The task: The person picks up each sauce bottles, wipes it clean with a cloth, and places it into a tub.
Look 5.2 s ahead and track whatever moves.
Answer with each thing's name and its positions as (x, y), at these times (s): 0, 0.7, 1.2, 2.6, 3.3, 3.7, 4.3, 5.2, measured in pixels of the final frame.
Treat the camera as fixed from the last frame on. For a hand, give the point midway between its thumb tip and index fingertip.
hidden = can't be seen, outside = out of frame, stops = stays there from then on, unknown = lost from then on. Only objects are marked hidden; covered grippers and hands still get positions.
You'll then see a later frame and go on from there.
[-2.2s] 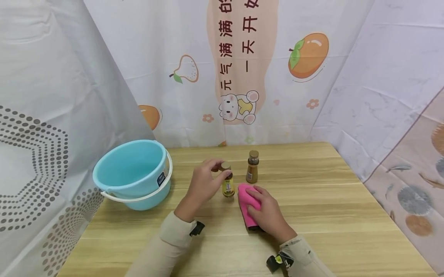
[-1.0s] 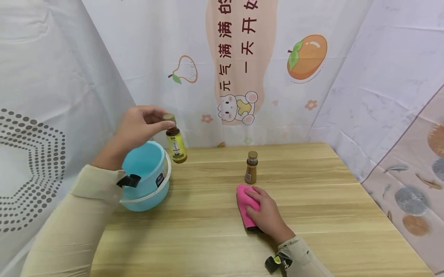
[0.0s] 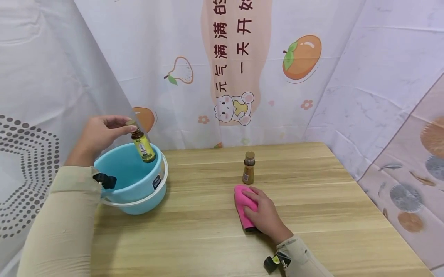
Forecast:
sauce bottle with yellow label: (142, 144) (143, 154) (142, 162) (144, 168) stops
pink cloth: (245, 207) (244, 206) (244, 207) (245, 207) (250, 204) (261, 196) (272, 189) (268, 189)
left hand: (129, 124) (133, 138) (133, 147) (131, 157) (166, 145) (208, 148) (251, 153) (247, 163)
right hand: (243, 201) (243, 201) (242, 201) (242, 201) (249, 197) (260, 189) (273, 181) (270, 182)

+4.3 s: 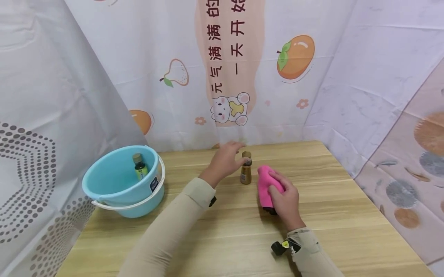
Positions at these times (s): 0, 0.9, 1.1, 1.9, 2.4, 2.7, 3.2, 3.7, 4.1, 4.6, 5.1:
brown sauce bottle with gold cap: (246, 169) (240, 177) (236, 184) (232, 196) stops
pink cloth: (268, 189) (265, 189) (261, 191) (249, 199) (248, 201) (248, 203) (248, 207) (249, 206) (249, 201) (249, 198) (249, 202)
left hand: (247, 154) (243, 163) (239, 170) (234, 185) (235, 185) (235, 185) (235, 184) stops
right hand: (270, 180) (266, 182) (263, 184) (245, 190) (241, 192) (240, 195) (240, 199) (241, 196) (243, 192) (245, 189) (243, 193)

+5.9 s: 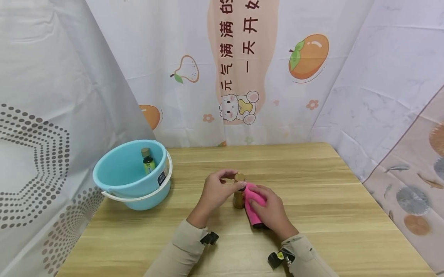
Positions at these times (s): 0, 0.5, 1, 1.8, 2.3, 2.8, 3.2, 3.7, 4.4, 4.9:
right hand: (248, 196) (248, 192) (251, 188) (249, 191) (248, 195) (248, 196) (248, 191) (253, 187) (250, 190) (248, 194)

